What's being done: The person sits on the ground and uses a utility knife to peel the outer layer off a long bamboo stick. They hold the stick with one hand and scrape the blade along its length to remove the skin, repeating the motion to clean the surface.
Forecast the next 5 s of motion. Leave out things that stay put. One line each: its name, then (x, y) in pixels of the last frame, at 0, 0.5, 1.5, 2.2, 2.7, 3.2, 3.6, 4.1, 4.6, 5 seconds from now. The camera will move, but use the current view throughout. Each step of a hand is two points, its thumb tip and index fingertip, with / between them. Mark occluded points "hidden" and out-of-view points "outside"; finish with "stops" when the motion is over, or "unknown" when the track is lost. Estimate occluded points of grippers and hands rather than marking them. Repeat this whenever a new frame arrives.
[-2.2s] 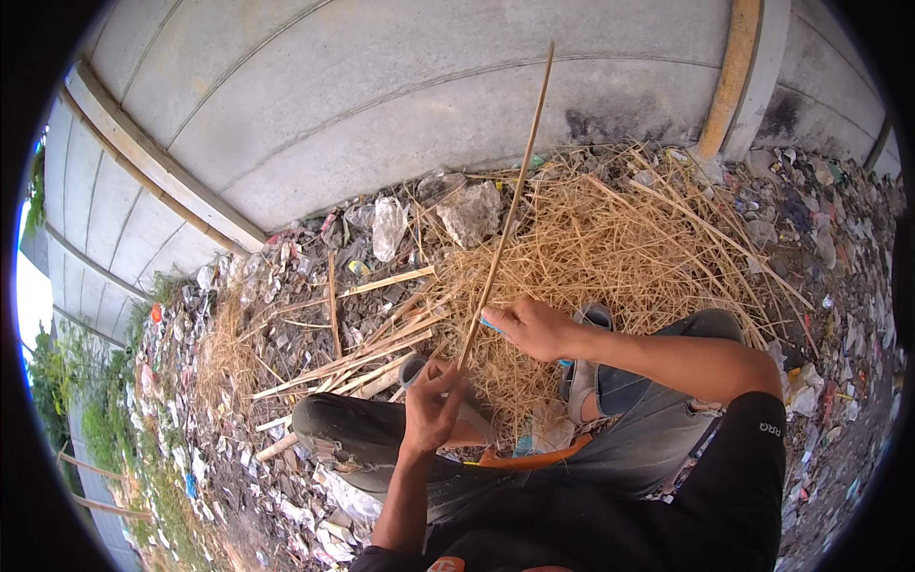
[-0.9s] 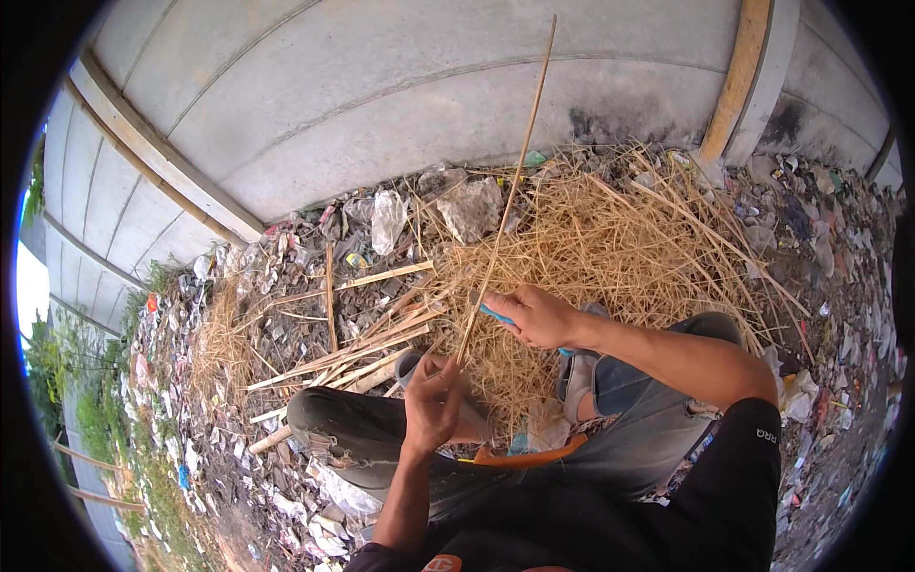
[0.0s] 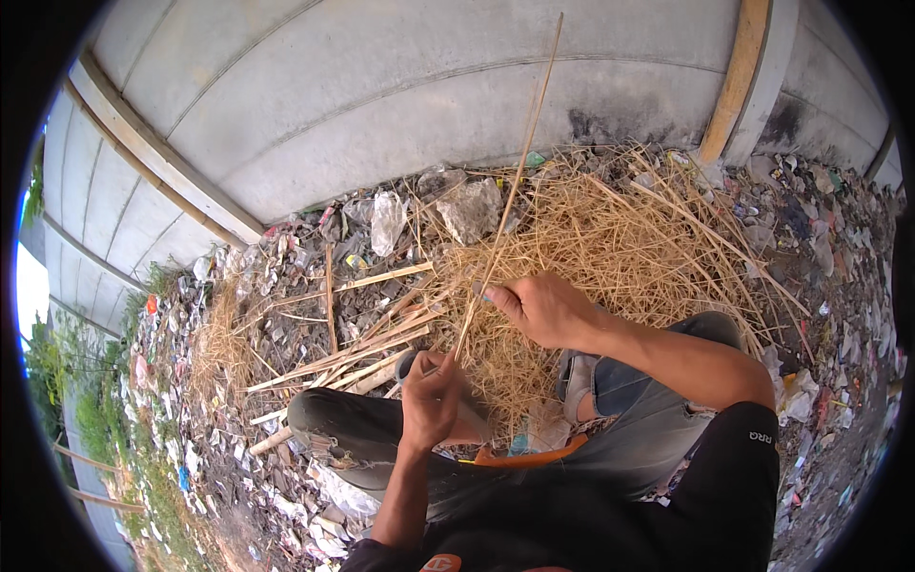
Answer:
long flat bamboo stick: (512, 200) (496, 189) (236, 289) (429, 306) (478, 303) (485, 253) (479, 261) (509, 239) (489, 233) (495, 248)
blue utility knife: (493, 297) (500, 283) (571, 253) (513, 279) (580, 204) (552, 228) (494, 313) (530, 245) (498, 269) (519, 234)
long thin bamboo peel: hidden (479, 285) (530, 266) hidden hidden hidden hidden hidden hidden hidden
left hand: (461, 379)/(463, 355) (466, 366)/(465, 347) (258, 308)/(274, 307) (424, 310)/(422, 308) (453, 372)/(430, 342) (454, 360)/(469, 343) (465, 351)/(477, 339) (471, 375)/(480, 353) (467, 363)/(475, 363) (460, 379)/(469, 379)
right hand: (489, 294)/(523, 317) (498, 289)/(518, 309) (535, 255)/(549, 273) (480, 278)/(486, 297) (556, 174)/(574, 204) (532, 208)/(542, 240) (471, 328)/(498, 322) (509, 255)/(538, 273) (484, 288)/(522, 290) (494, 260)/(536, 274)

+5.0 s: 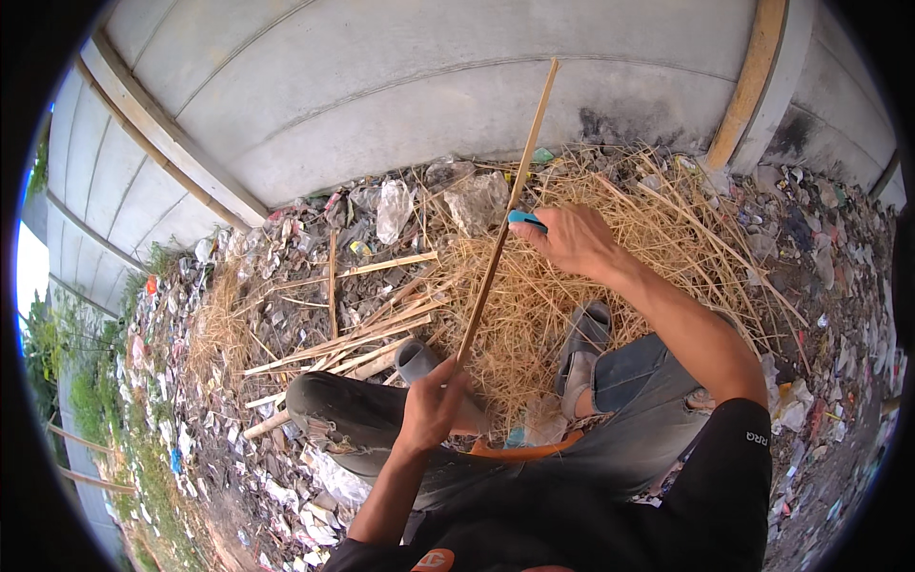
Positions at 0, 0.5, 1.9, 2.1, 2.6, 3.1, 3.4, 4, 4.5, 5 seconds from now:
long flat bamboo stick: (503, 236) (503, 238) (495, 215) (498, 218) (491, 213) (519, 233) (510, 232) (538, 247) (537, 241) (556, 220)
blue utility knife: (528, 223) (525, 233) (497, 310) (488, 320) (480, 314) (533, 219) (562, 202) (572, 188) (588, 174) (627, 161)
left hand: (462, 366)/(471, 367) (460, 384)/(468, 362) (467, 367)/(478, 364) (469, 363)/(474, 357) (454, 372)/(458, 363) (456, 398)/(465, 383) (446, 404)/(455, 391) (417, 428)/(427, 411) (420, 423)/(425, 408) (505, 296)/(505, 280)
right hand: (502, 248)/(542, 265) (512, 240)/(550, 246) (487, 311)/(522, 319) (481, 318)/(516, 322) (473, 326)/(510, 316) (518, 225)/(555, 241) (537, 217)/(553, 191) (551, 204)/(563, 209) (553, 181)/(559, 200) (610, 140)/(610, 174)

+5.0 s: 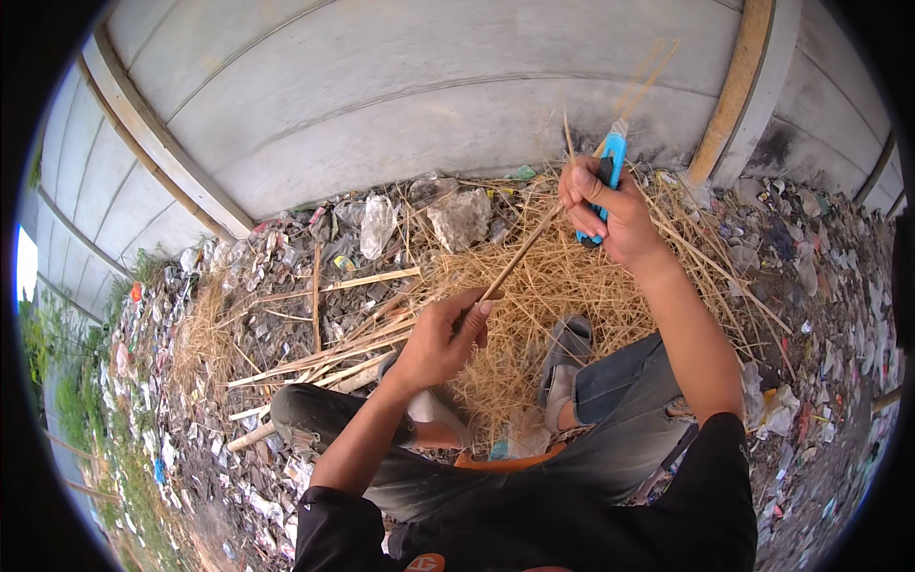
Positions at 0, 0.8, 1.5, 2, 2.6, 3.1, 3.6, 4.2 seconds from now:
long flat bamboo stick: (538, 236) (484, 233) (469, 262) (469, 284) (469, 268) (471, 280) (466, 281) (436, 350)
blue utility knife: (606, 179) (474, 318) (468, 313) (573, 168) (456, 328) (484, 286) (489, 276) (663, 155)
left hand: (487, 310)/(488, 294) (444, 344)/(437, 354) (431, 370)/(422, 368) (415, 407)/(411, 409) (425, 393)/(417, 393) (417, 408)/(411, 407) (422, 406)/(415, 405) (392, 488)/(388, 493)
right hand: (590, 160)/(589, 191) (462, 326)/(496, 323) (459, 310)/(498, 307) (545, 175)/(572, 205) (450, 333)/(483, 330) (470, 302)/(504, 305) (473, 291)/(506, 293) (653, 136)/(655, 170)

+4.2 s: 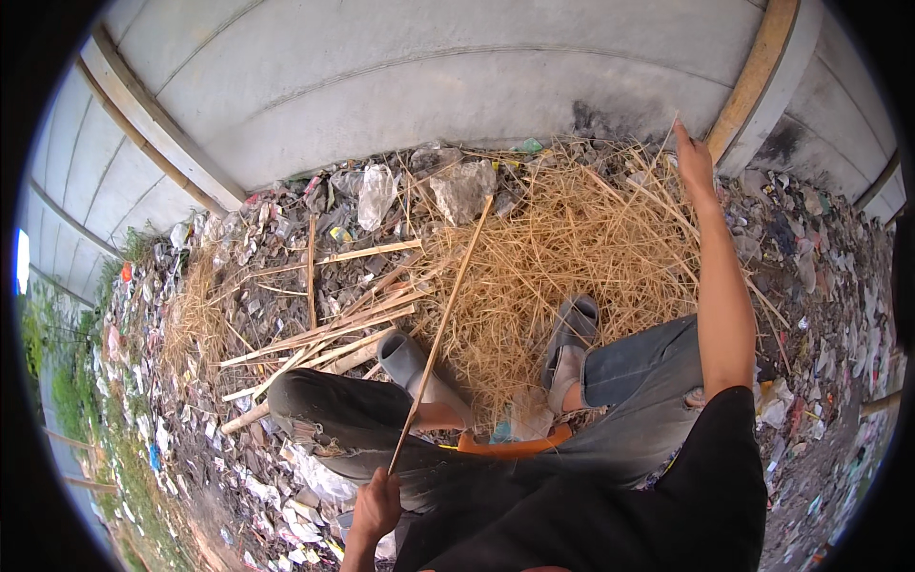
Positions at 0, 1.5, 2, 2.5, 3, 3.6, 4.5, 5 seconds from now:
long flat bamboo stick: (440, 329) (466, 260) (431, 250) (471, 274) (431, 358) (422, 242) (470, 253) (412, 285)
blue utility knife: (681, 139) (470, 307) (501, 245) (499, 245) (656, 147) (522, 231) (471, 313) (657, 135)
left hand: (396, 477)/(393, 482) (441, 344)/(434, 324) (408, 364)/(401, 344) (439, 373)/(428, 350) (382, 466)/(375, 446) (414, 354)/(421, 360) (440, 344)/(438, 339) (384, 419)/(389, 426)
right hand: (672, 119)/(671, 152) (459, 321)/(498, 309) (484, 251)/(519, 272) (482, 254)/(516, 272) (647, 138)/(654, 176) (509, 242)/(538, 247) (456, 330)/(501, 327) (643, 121)/(654, 165)

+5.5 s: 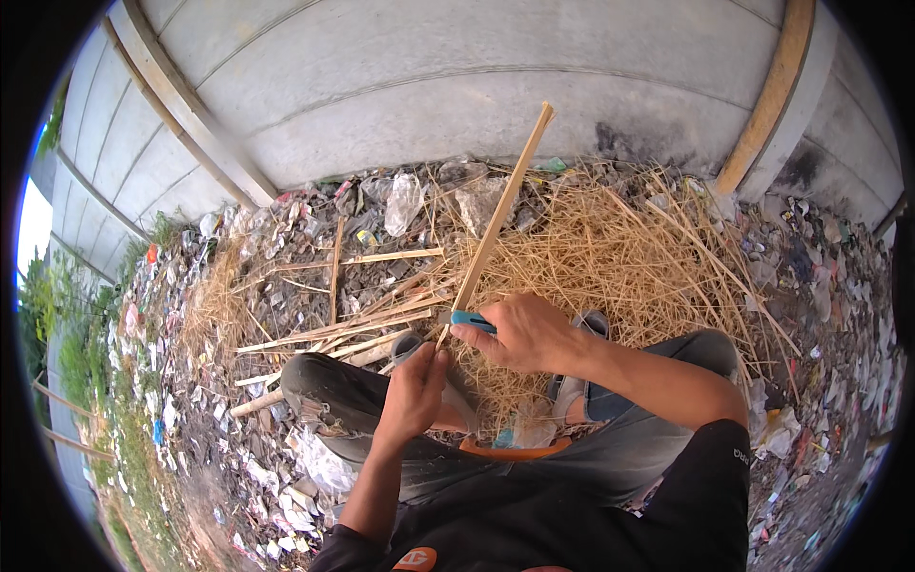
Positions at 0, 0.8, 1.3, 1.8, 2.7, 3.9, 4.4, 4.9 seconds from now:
long flat bamboo stick: (482, 255) (472, 324) (476, 261) (471, 283) (436, 271) (482, 254) (513, 301) (477, 261)
blue utility knife: (472, 320) (648, 159) (476, 317) (501, 254) (483, 299) (494, 285) (667, 154) (481, 309)
left hand: (443, 355)/(444, 365) (414, 434)/(416, 449) (433, 377)/(436, 390) (431, 382)/(429, 383) (471, 319)/(446, 315) (457, 315)/(455, 281) (418, 411)/(425, 384) (445, 358)/(446, 338)
right hand: (456, 333)/(496, 334) (630, 145)/(642, 187) (464, 327)/(501, 337) (487, 265)/(524, 283) (477, 310)/(508, 302) (476, 293)/(523, 309) (655, 137)/(664, 181) (467, 321)/(513, 329)

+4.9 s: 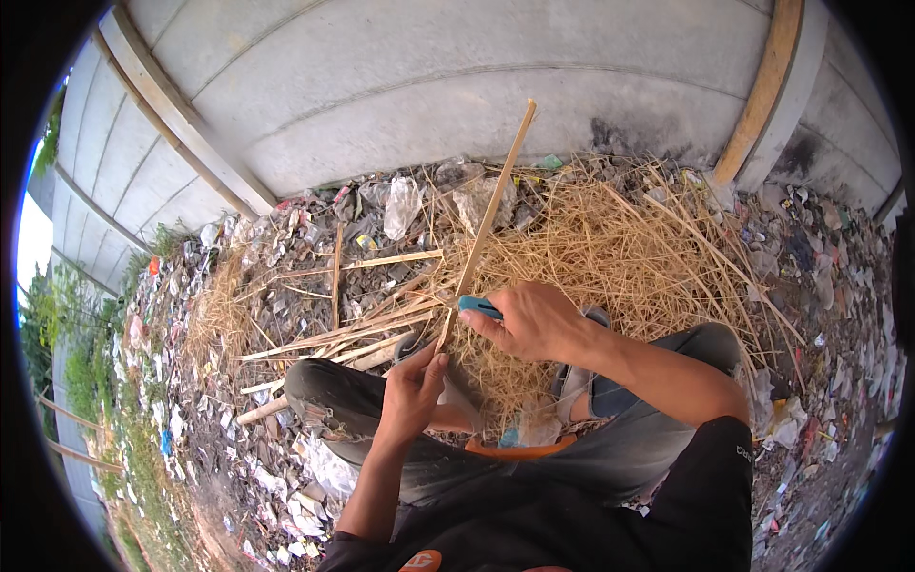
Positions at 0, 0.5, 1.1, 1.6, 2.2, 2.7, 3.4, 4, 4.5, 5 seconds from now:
long flat bamboo stick: (473, 260) (494, 301) (467, 267) (454, 300) (447, 317) (469, 260) (468, 261) (489, 284) (477, 267) (482, 269)
blue utility knife: (479, 307) (572, 176) (485, 294) (466, 333) (564, 65) (488, 174) (488, 258) (616, 141) (489, 280) (658, 146)
left hand: (445, 358)/(446, 338) (441, 412)/(437, 394) (442, 365)/(443, 350) (437, 366)/(434, 340) (442, 354)/(453, 337) (467, 258)/(475, 242) (469, 283)/(474, 268) (469, 328)/(478, 305) (471, 307)/(476, 285) (453, 336)/(468, 315)
right hand: (465, 320)/(511, 326) (560, 175)/(578, 214) (472, 303)/(513, 315) (455, 347)/(491, 336) (554, 67)/(584, 105) (463, 192)/(489, 198) (473, 267)/(518, 274) (607, 139)/(634, 177) (475, 286)/(517, 296) (648, 136)/(664, 175)

